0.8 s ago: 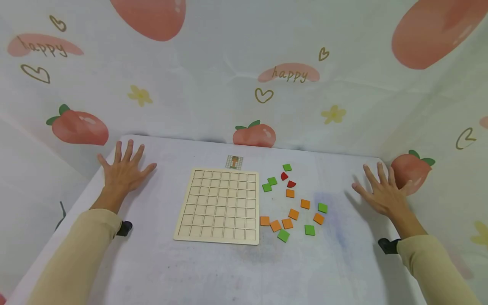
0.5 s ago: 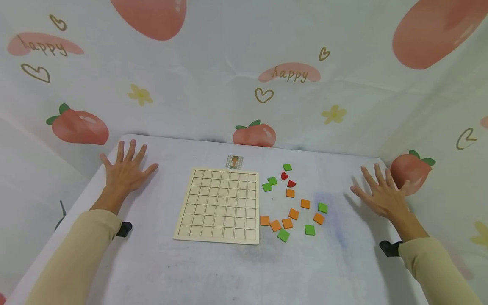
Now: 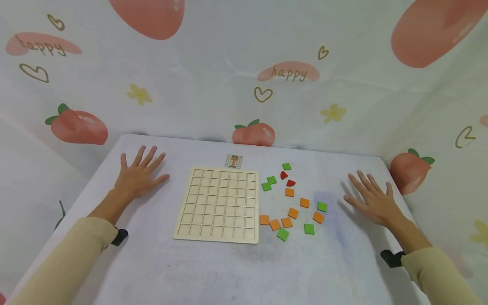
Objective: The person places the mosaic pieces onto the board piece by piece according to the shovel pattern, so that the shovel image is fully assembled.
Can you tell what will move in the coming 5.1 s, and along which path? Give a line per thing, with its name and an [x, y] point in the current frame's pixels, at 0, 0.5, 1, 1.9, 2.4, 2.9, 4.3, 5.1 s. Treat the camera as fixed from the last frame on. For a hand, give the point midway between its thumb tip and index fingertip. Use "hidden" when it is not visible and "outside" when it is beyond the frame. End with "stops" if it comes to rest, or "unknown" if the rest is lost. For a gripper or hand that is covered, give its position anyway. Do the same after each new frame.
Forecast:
green square tile: [322, 207] [322, 207] [322, 207] [322, 207] [322, 206] [321, 205] [274, 211] [247, 225]
left hand: [161, 165] [180, 187] [184, 197] unknown
right hand: [348, 186] [337, 200] [331, 204] [325, 203] [324, 204] [323, 204] [274, 213] [244, 228]

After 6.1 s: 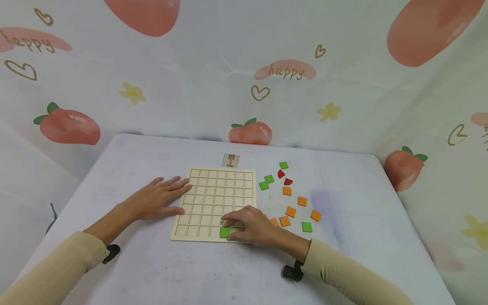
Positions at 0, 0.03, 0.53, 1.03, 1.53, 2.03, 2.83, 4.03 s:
green square tile: [307, 227] [307, 227] [307, 227] [307, 227] [307, 227] [307, 227] [307, 227] [296, 219]
right hand: [222, 231] [222, 231] [223, 232] [223, 231] [231, 230] [272, 225] [307, 228] [297, 221]

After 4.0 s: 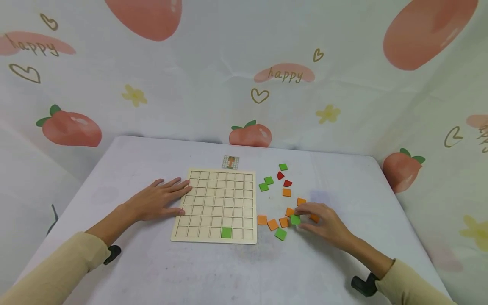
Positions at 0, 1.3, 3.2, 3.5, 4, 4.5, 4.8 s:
green square tile: [295, 219] [236, 216] [215, 233] stops
right hand: [296, 222] [235, 218] [211, 234] [211, 234] [227, 229] [267, 232] [281, 236]

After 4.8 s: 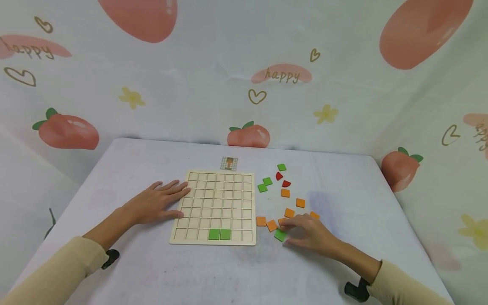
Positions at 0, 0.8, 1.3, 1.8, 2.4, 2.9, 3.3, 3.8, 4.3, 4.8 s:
green square tile: [280, 236] [281, 231] [280, 236] [279, 234] [265, 226] [234, 225] [215, 229] [203, 233] stops
right hand: [281, 236] [280, 238] [280, 239] [279, 237] [266, 229] [234, 225] [213, 229] [200, 232] stops

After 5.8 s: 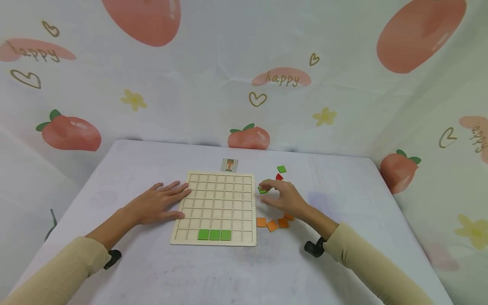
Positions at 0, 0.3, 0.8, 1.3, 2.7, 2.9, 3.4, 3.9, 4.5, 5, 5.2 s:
orange square tile: [262, 222] [262, 222] [262, 222] [261, 222] [218, 219] [216, 223] stops
right hand: [257, 195] [259, 208] [259, 218] [259, 221] [215, 219] [213, 222] [212, 224] [212, 224] [218, 221] [259, 213] [278, 213]

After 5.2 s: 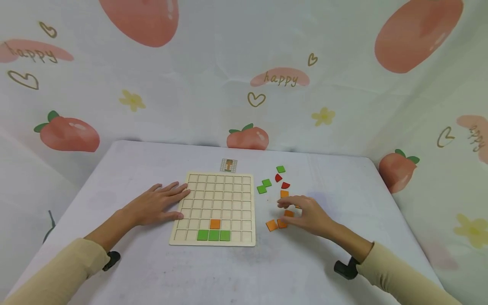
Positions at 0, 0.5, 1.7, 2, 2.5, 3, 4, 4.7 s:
orange square tile: [313, 218] [313, 218] [307, 215] [296, 209] [268, 207] [239, 207] [216, 212] [216, 213]
right hand: [277, 213] [311, 219] [308, 215] [296, 210] [267, 208] [237, 207] [214, 213] [213, 214]

